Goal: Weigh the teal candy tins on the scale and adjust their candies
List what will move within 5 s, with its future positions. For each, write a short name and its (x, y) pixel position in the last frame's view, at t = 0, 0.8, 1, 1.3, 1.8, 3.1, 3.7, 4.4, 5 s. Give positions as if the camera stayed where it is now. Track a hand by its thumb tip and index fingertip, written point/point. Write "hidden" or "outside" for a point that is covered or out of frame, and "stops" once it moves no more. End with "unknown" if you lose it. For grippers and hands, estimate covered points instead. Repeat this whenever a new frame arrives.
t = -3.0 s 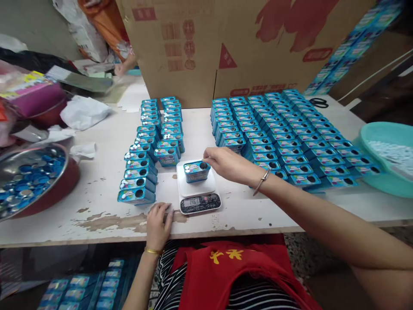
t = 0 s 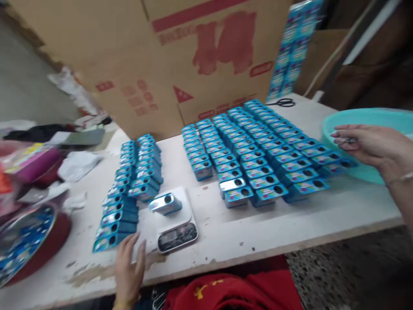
teal candy tin: (165, 204) (165, 204) (165, 204) (165, 204) (165, 204) (165, 204) (165, 204) (165, 204) (204, 178)
handful of white candies: (345, 140) hidden hidden hidden (181, 204) hidden (198, 224) (194, 234) (213, 242)
left hand: (141, 248)/(139, 236) (148, 256)/(150, 250) (147, 256)/(150, 250) (149, 255)/(150, 251) (150, 254)/(151, 250) (150, 253)/(151, 250) (151, 253)/(153, 249) (155, 242)/(141, 227) (203, 185)/(203, 172)
right hand: (316, 126)/(310, 134) (165, 205)/(165, 207) (166, 207)/(164, 205) (165, 206)/(163, 206) (178, 203)/(174, 201) (162, 209)/(155, 206) (194, 221)/(195, 214) (187, 218)/(188, 225) (205, 227)/(203, 232)

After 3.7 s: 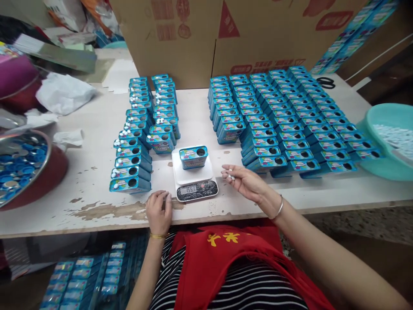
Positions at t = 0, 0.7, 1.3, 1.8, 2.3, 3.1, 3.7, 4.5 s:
teal candy tin: (194, 157) (194, 157) (233, 136) stops
teal candy tin: (160, 142) (160, 142) (160, 142) (160, 135) (194, 157) stops
handful of white candies: (229, 176) (228, 183) (241, 193) (240, 195) (236, 200) (234, 164) hidden hidden
left hand: (170, 197)/(170, 194) (181, 186)/(168, 169) (233, 142)/(237, 128) (162, 144)/(162, 143) (201, 158)/(197, 157) (167, 199)/(166, 194) (166, 198)/(166, 196) (169, 192)/(167, 182)
right hand: (226, 173)/(225, 167) (225, 168)/(219, 175) (237, 179)/(228, 185) (234, 185)/(230, 185) (233, 195)/(231, 192) (225, 167)/(223, 165) (200, 154)/(193, 152) (237, 187)/(235, 190)

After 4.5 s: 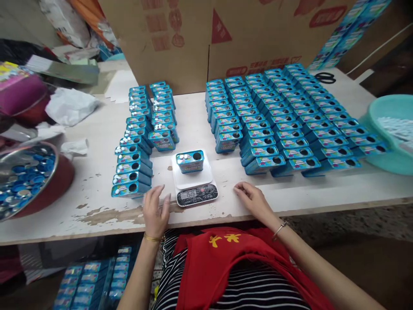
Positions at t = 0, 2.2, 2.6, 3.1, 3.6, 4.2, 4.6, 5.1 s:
teal candy tin: (190, 161) (190, 161) (190, 161) (190, 161) (190, 161) (190, 161) (190, 161) (232, 143)
left hand: (168, 195)/(166, 186) (181, 184)/(174, 172) (168, 203)/(160, 192) (168, 203)/(163, 194) (169, 202)/(165, 195) (169, 202)/(166, 194) (192, 169)/(184, 148) (232, 150)/(235, 136)
right hand: (235, 188)/(234, 192) outside (206, 145)/(199, 146) (196, 151)/(190, 153) (217, 153)/(217, 155) (203, 159)/(196, 153) (219, 167)/(214, 172) (237, 182)/(230, 189)

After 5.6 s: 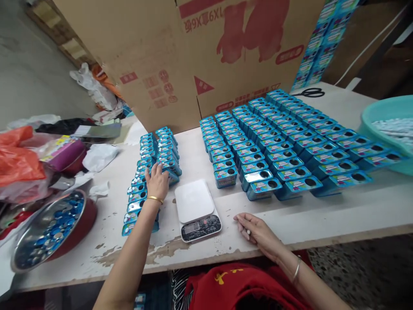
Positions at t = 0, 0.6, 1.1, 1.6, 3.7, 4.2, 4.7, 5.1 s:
teal candy tin: (168, 174) (196, 193) (192, 196) stops
left hand: (168, 177)/(168, 178) (196, 196)/(194, 190) (174, 235)/(173, 230) (173, 238)/(172, 232) (174, 233)/(172, 232) (172, 236)/(171, 233) stops
right hand: (237, 216)/(234, 220) (242, 227)/(242, 223) (225, 221)/(228, 221) (192, 192)/(190, 194) unknown

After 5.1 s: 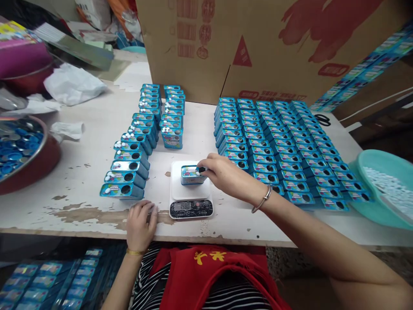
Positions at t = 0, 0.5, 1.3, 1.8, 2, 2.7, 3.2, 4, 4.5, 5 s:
teal candy tin: (192, 174) (192, 174) (192, 174) (192, 174) (192, 174) (192, 174) (192, 174) (192, 174) (192, 174) (200, 170)
left hand: (156, 209)/(155, 206) (156, 209)/(156, 206) (157, 209)/(156, 206) (157, 209)/(157, 206) (157, 209)/(156, 206) (157, 209)/(156, 206) (160, 209)/(159, 203) (180, 181)/(178, 165) (163, 196)/(162, 185) (207, 179)/(208, 162)
right hand: (204, 172)/(198, 173) (203, 169)/(199, 167) (206, 167)/(201, 168) (219, 163)/(216, 163) (223, 172)/(221, 169) (211, 161)/(208, 166) (233, 207)/(230, 209) (238, 208)/(231, 208) (236, 208)/(230, 208) (235, 204)/(228, 205)

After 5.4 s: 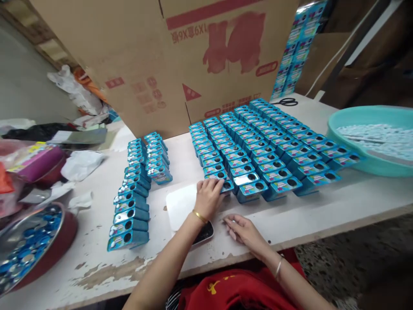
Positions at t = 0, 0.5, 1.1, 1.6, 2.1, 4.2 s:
teal candy tin: (159, 174) (161, 172) (186, 199) stops
left hand: (227, 195)/(226, 181) (161, 177)/(163, 177) (188, 202)/(184, 196) (165, 248)/(165, 246) (167, 252)/(166, 247) (196, 212)/(192, 194)
right hand: (225, 218)/(225, 225) (225, 220)/(224, 224) (228, 222)/(228, 224) (217, 231)/(221, 231) (188, 194)/(186, 197) unknown

